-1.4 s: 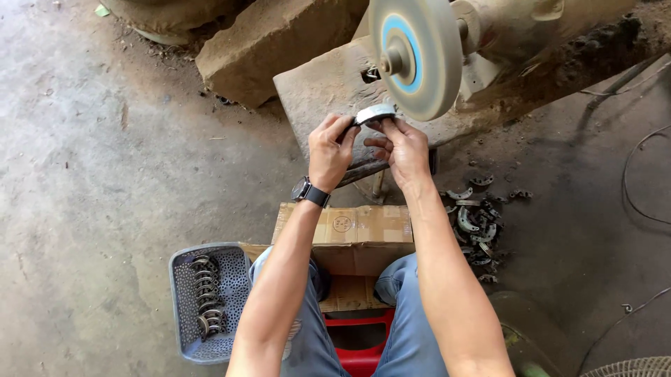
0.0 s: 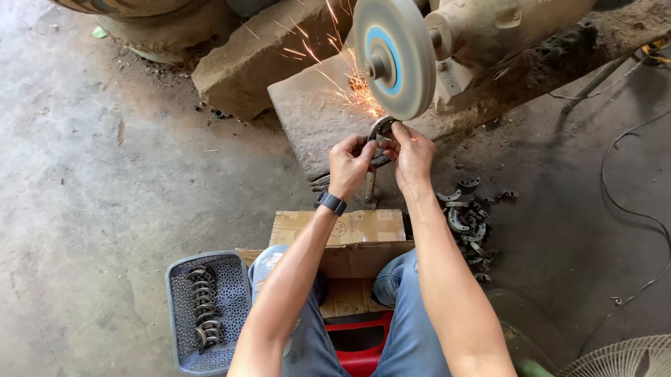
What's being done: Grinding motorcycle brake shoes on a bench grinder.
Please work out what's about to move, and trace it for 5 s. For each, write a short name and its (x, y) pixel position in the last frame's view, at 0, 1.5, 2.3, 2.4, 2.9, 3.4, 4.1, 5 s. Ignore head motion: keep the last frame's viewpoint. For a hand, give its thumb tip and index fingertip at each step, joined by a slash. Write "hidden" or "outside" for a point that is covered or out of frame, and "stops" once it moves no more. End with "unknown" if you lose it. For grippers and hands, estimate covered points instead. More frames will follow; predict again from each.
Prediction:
curved brake shoe with shiny silver face: (381, 126) (363, 130) (280, 238) (280, 239) (308, 215) (368, 124) (349, 120) (339, 119)
left hand: (373, 142)/(373, 145) (347, 151)/(346, 143) (288, 274)/(281, 260) (287, 277)/(280, 264) (299, 251)/(302, 234) (350, 139)/(350, 132) (333, 137)/(333, 130) (321, 132)/(320, 124)
right hand: (397, 123)/(390, 124) (376, 125)/(369, 123) (283, 224)/(276, 226) (283, 225)/(277, 227) (320, 204)/(307, 204) (378, 129)/(374, 125) (361, 126)/(357, 118) (354, 125)/(348, 120)

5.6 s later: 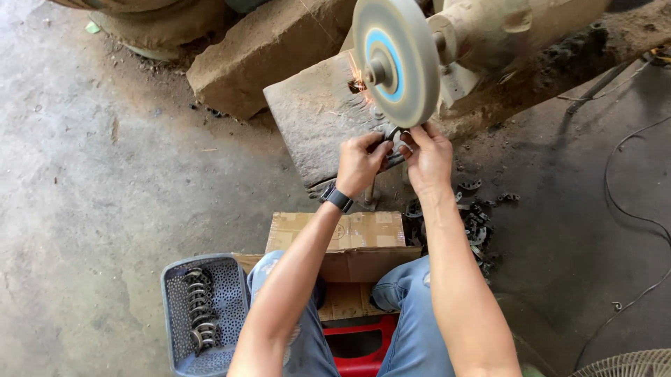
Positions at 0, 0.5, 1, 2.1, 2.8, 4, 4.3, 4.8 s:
curved brake shoe with shiny silver face: (394, 132) (403, 132) (414, 132) (419, 130) (410, 125) (393, 125) (387, 122) (375, 122)
left hand: (389, 143)/(386, 136) (402, 141)/(400, 136) (413, 138)/(413, 132) (414, 141)/(416, 135) (399, 139)/(397, 132) (376, 142)/(377, 132) (380, 136)/(379, 128) (368, 132)/(366, 126)
right hand: (417, 123)/(416, 115) (431, 118)/(426, 108) (444, 117)/(438, 113) (439, 119)/(435, 112) (428, 125)/(422, 119) (405, 129)/(398, 125) (407, 126)/(400, 120) (396, 124)/(388, 120)

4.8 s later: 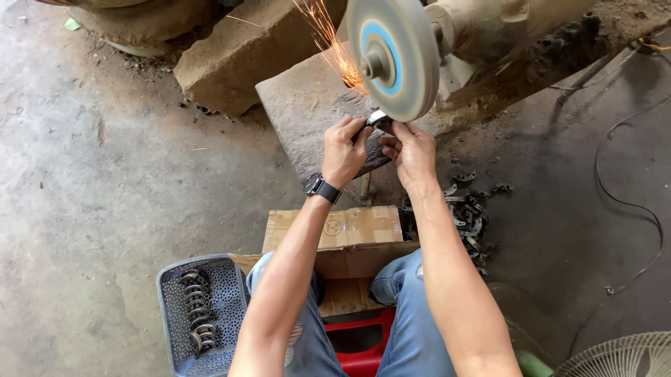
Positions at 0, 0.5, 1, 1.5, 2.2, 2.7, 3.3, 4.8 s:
curved brake shoe with shiny silver face: (376, 117) (381, 119) (378, 115) (374, 119) (360, 120) (264, 220) (206, 305) hidden
left hand: (369, 128)/(367, 122) (364, 136)/(364, 127) (367, 132)/(366, 126) (361, 136)/(358, 129) (344, 134)/(342, 126) (264, 256)/(264, 240) (222, 318)/(216, 312) (207, 255)/(205, 240)
right hand: (398, 120)/(389, 116) (393, 124)/(386, 118) (396, 120)/(388, 115) (389, 124)/(382, 117) (373, 125)/(364, 120) (261, 206)/(252, 211) (155, 288)/(151, 278) (221, 282)/(212, 274)

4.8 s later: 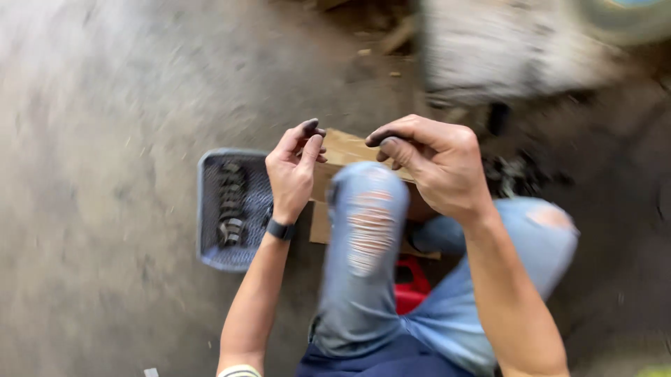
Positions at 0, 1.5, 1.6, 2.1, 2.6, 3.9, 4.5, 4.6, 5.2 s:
curved brake shoe with dark face: hidden hidden (493, 187) (610, 177) (528, 109) (506, 84) (503, 84) (504, 84) (514, 86)
left hand: (316, 138)/(315, 123) (580, 208)/(588, 195) (585, 203)/(590, 193) (565, 179)/(558, 190) (504, 126)/(510, 106) (503, 82)/(504, 73) (505, 82)/(504, 75) (502, 82)/(503, 75) (514, 86)/(514, 76)
right hand: (386, 144)/(378, 134) (473, 179)/(474, 182) (493, 181)/(494, 180) (624, 185)/(627, 163) (538, 117)/(530, 105) (511, 90)/(504, 84) (511, 90)/(504, 84) (512, 88)/(503, 82) (521, 93)/(513, 87)

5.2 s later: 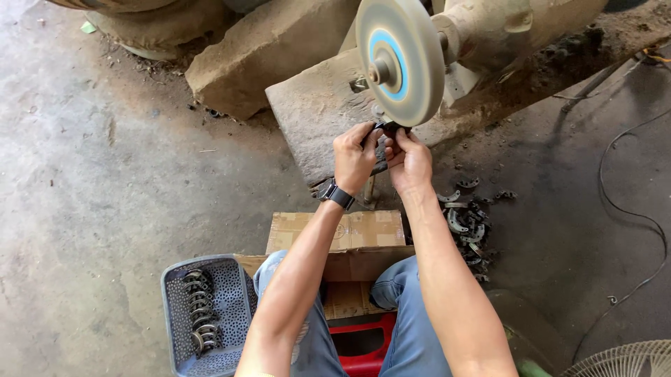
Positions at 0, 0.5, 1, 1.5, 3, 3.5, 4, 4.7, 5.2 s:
curved brake shoe with dark face: (388, 127) (385, 126) (383, 127) (383, 127) (376, 126) (377, 130) (388, 129) (372, 130) (378, 123)
left hand: (378, 130)/(376, 123) (376, 134)/(373, 127) (374, 134)/(372, 127) (374, 132)/(371, 125) (368, 130)/(366, 125) (363, 136)/(362, 126) (378, 134)/(377, 125) (359, 141)/(359, 130) (364, 137)/(363, 128)
right hand: (402, 127)/(395, 124) (400, 124)/(393, 119) (398, 125)/(391, 121) (399, 125)/(392, 122) (392, 126)/(387, 121) (388, 131)/(382, 126) (402, 128)/(396, 125) (387, 132)/(383, 126) (389, 128)/(384, 121)

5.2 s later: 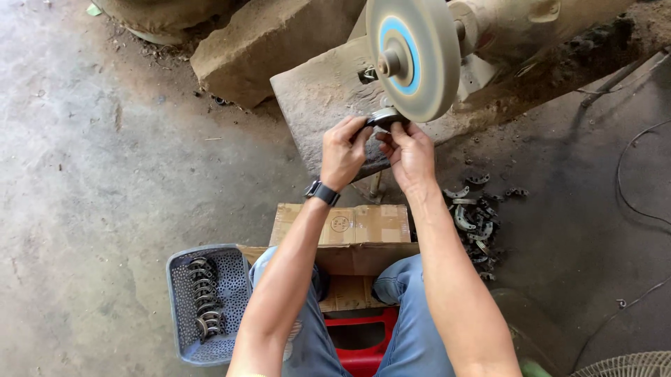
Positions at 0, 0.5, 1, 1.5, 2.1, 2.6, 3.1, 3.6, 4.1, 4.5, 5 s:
curved brake shoe with dark face: (385, 116) (377, 128) (385, 122) (376, 126) (383, 129) (382, 127) (374, 131) (382, 129) (369, 124) (372, 123) (361, 124)
left hand: (370, 131)/(369, 121) (370, 141)/(368, 133) (378, 133)/(376, 125) (365, 145)/(363, 136) (378, 142)/(373, 134) (375, 142)/(371, 135) (358, 149)/(357, 140) (364, 146)/(365, 134) (363, 141)/(362, 132) (366, 136)/(364, 128) (347, 143)/(346, 135)
right hand: (396, 122)/(391, 114) (396, 126)/(391, 120) (406, 122)/(400, 116) (393, 127)/(389, 122) (402, 124)/(400, 116) (401, 123)/(397, 115) (388, 132)/(383, 127) (395, 133)/(391, 123) (390, 121)/(383, 116) (394, 121)/(387, 114) (375, 125)/(367, 121)

